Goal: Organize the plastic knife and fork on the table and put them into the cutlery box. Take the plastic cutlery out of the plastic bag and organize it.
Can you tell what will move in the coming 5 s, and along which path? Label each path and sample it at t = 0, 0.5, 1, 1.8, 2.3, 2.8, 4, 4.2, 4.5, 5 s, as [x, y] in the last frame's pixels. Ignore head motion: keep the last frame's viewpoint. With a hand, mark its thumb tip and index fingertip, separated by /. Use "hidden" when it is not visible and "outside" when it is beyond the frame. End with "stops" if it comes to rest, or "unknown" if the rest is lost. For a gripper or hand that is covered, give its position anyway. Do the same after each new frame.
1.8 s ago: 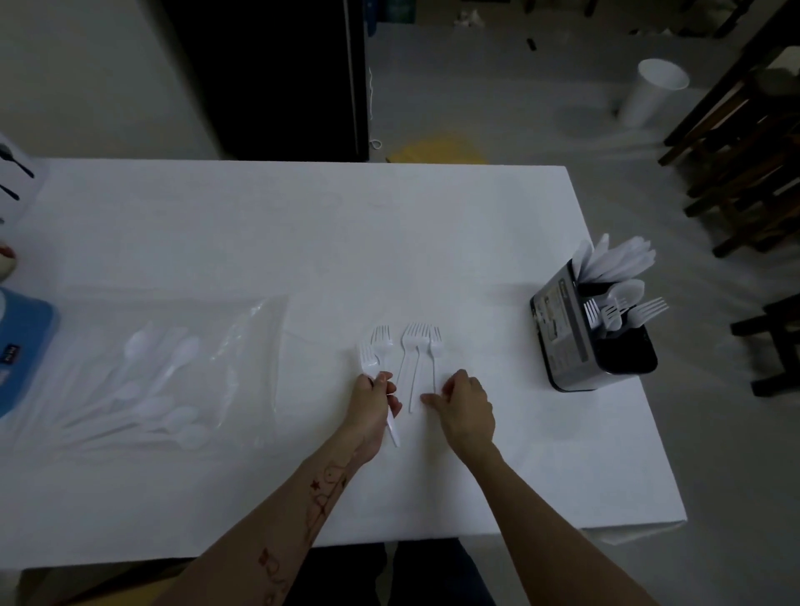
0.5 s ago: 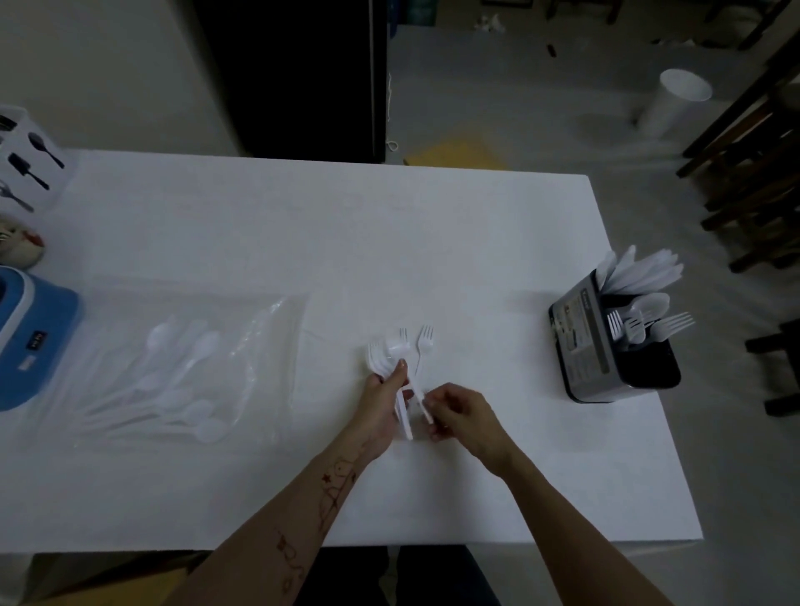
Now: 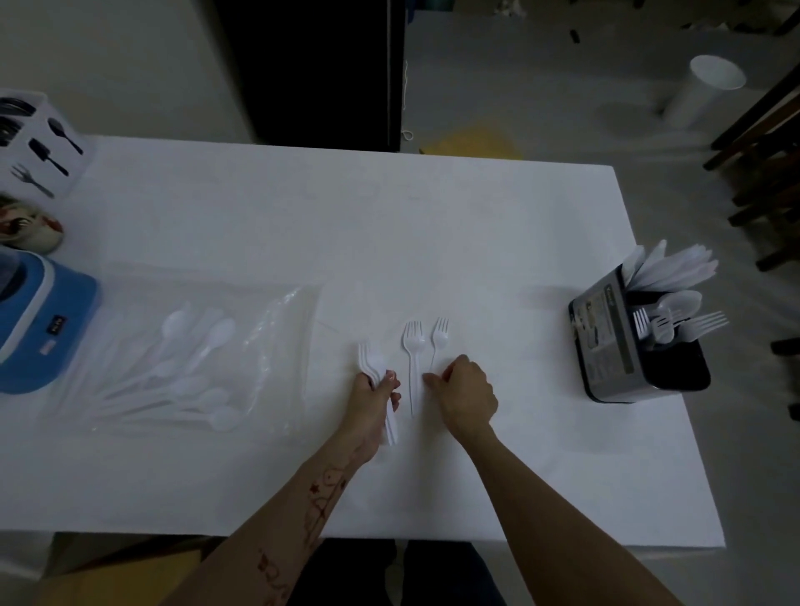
bunch of white plastic forks: [379, 390] [388, 387] [372, 392] [366, 390] [382, 383] [550, 288] [651, 323] [652, 326] [638, 332] hidden
white plastic fork: [436, 351] [402, 393] hidden hidden hidden hidden hidden hidden hidden hidden
white plastic fork: [416, 360] [416, 360] [411, 359] [370, 399] hidden hidden hidden hidden hidden hidden
white plastic fork: [410, 362] [410, 362] [410, 362] [408, 359] [395, 403] hidden hidden hidden hidden hidden
left hand: [391, 373]/[393, 375] [400, 361]/[405, 375] [377, 376]/[381, 379] [370, 375]/[374, 379] [381, 354]/[395, 369] [583, 296]/[585, 280] [690, 338]/[675, 327] [680, 341]/[667, 329] [667, 356]/[655, 326] [613, 345]/[606, 304]
right hand: [429, 371]/[448, 374] [418, 402]/[416, 410] [414, 385]/[428, 385] [410, 383]/[430, 383] [413, 406]/[418, 413] [624, 337]/[617, 334] [742, 322]/[719, 310] [763, 319]/[741, 292] [715, 336]/[701, 304] [684, 322]/[668, 284]

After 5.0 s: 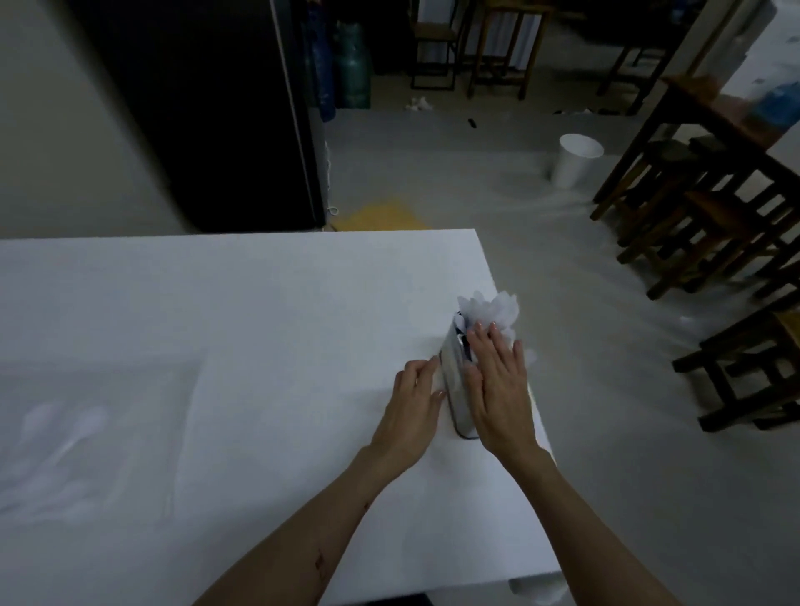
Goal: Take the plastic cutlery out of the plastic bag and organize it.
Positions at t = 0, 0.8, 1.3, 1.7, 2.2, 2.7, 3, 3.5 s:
clear plastic bag: hidden [19, 450] [182, 428] [226, 422] [222, 425] [213, 426] [215, 397] [193, 420]
bunch of mixed white plastic cutlery: [40, 469] [40, 469] [212, 434] [232, 436] [228, 439] [217, 440] [226, 429] [228, 433]
left hand: [441, 384]/[435, 350] [131, 481]/[128, 452] [174, 455]/[184, 432] [148, 450]/[104, 464] [138, 453]/[113, 457] [105, 381]/[113, 396] [88, 360]/[99, 358] [103, 348]/[104, 375]
right hand: [474, 358]/[471, 327] [166, 449]/[180, 443] [325, 417]/[328, 424] [341, 415]/[346, 420] [331, 420]/[337, 416] [347, 419]/[347, 424] [338, 418]/[340, 420] [332, 417]/[330, 415]

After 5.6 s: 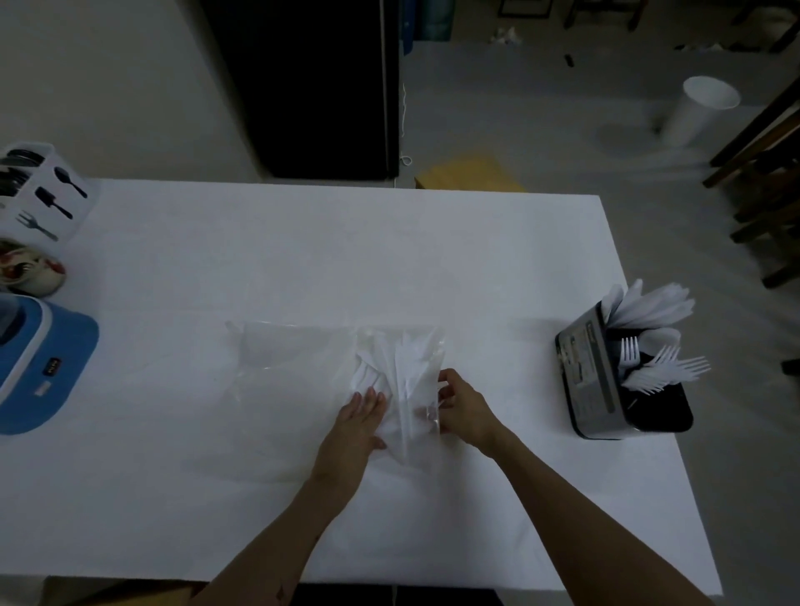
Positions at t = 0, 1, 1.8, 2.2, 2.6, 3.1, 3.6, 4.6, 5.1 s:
clear plastic bag: [331, 397] [301, 401] [300, 403] [299, 405] [299, 403] [299, 406] [299, 404] [312, 382] [317, 411]
bunch of white plastic knives: [402, 390] [402, 390] [402, 390] [370, 397] [402, 404] [449, 402] [446, 389] [471, 390] [471, 390]
bunch of mixed white plastic cutlery: [394, 387] [394, 387] [394, 387] [394, 387] [394, 387] [394, 387] [394, 387] [375, 407] [386, 404]
left hand: [400, 465]/[391, 405] [357, 457]/[352, 399] [359, 457]/[360, 408] [365, 456]/[371, 406] [367, 477]/[361, 404] [355, 454]/[342, 405] [356, 451]/[366, 405] [201, 310]/[213, 303] [249, 367]/[215, 339]
right hand: [416, 414]/[429, 387] [421, 406]/[419, 394] [398, 426]/[396, 422] [379, 430]/[392, 427] [439, 426]/[453, 439] [479, 425]/[499, 436] [481, 427]/[444, 395] [428, 415]/[429, 425] [424, 412]/[417, 421]

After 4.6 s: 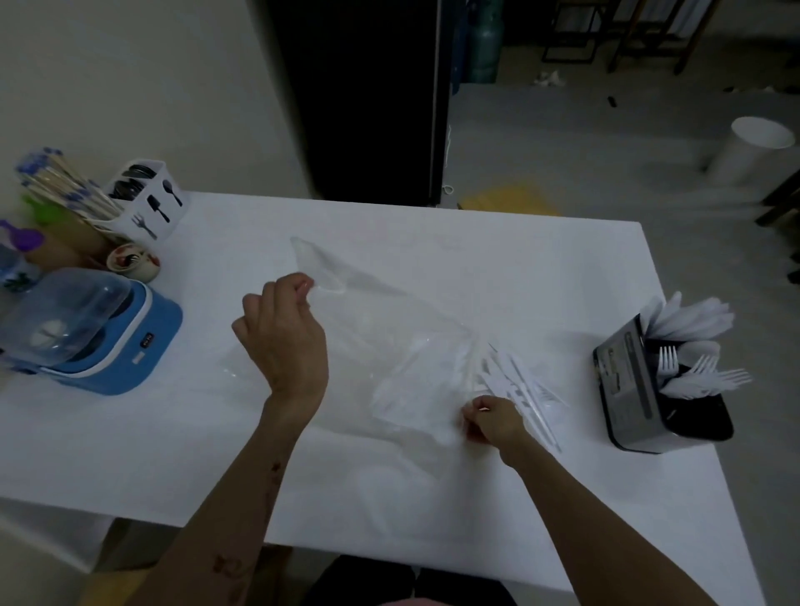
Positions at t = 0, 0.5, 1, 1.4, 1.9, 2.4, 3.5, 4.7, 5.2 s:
clear plastic bag: [369, 362] [366, 396] [354, 396] [353, 394] [339, 396] [335, 395] [338, 398] [338, 399] [315, 393]
bunch of mixed white plastic cutlery: [422, 390] [428, 395] [429, 391] [433, 388] [456, 397] [436, 394] [461, 394] [475, 402] [512, 395]
left hand: [295, 284]/[300, 282] [317, 344]/[290, 319] [422, 462]/[389, 390] [409, 461]/[386, 390] [385, 449]/[368, 388] [394, 457]/[378, 394] [400, 475]/[384, 411] [388, 448]/[383, 405] [365, 435]/[358, 399]
right hand: [466, 411]/[468, 418] [463, 405]/[456, 413] [447, 447]/[446, 391] [468, 423]/[452, 401] [506, 426]/[491, 403] [450, 432]/[433, 406] [476, 442]/[444, 414] [464, 433]/[442, 415] [487, 425]/[467, 392]

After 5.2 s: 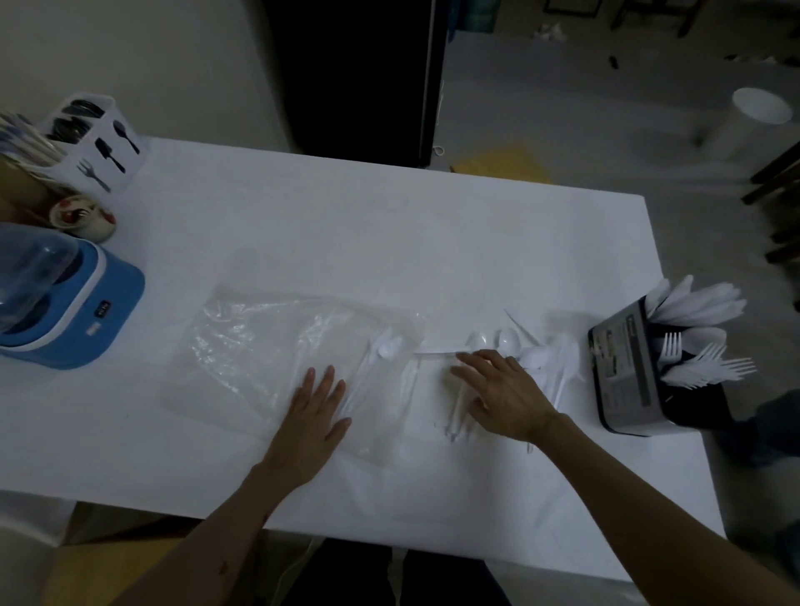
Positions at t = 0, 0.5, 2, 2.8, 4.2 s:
clear plastic bag: [296, 372] [298, 375] [315, 341] [308, 359] [274, 354]
left hand: [351, 418]/[343, 378] [360, 416]/[351, 379] [241, 245]/[236, 248] [383, 415]/[378, 383] [344, 415]/[331, 372]
right hand: [479, 407]/[460, 373] [465, 371]/[457, 364] [429, 381]/[420, 385] [392, 379]/[407, 366] [453, 373]/[467, 357]

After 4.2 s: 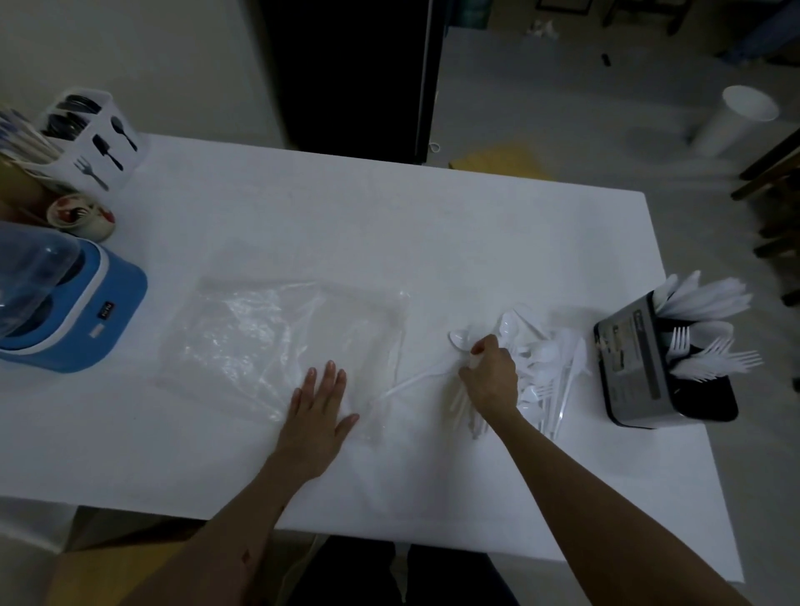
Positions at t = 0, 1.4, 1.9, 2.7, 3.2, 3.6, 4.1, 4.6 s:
clear plastic bag: [285, 354] [263, 342] stops
white plastic knife: hidden [454, 355] [450, 378] [424, 407] [426, 407] [425, 410] [412, 413] [416, 407]
white plastic knife: hidden hidden hidden [460, 371] [456, 370] [433, 403] [414, 410] [419, 406]
white plastic knife: hidden [505, 355] [505, 355] [505, 355] [505, 355] [505, 355] [456, 373] [424, 405]
left hand: [358, 413]/[341, 370] [391, 397]/[383, 368] [441, 364]/[441, 368] [421, 389]/[423, 381] [426, 392]/[425, 380] [429, 397]/[431, 386] [418, 404]/[420, 396] [417, 398]/[419, 391]
right hand: [463, 369]/[476, 353] [466, 386]/[475, 384] [452, 408]/[463, 400] [479, 398]/[485, 402] [470, 393]/[465, 397] [456, 417]/[455, 416] [471, 400]/[476, 402] [445, 410]/[458, 426]

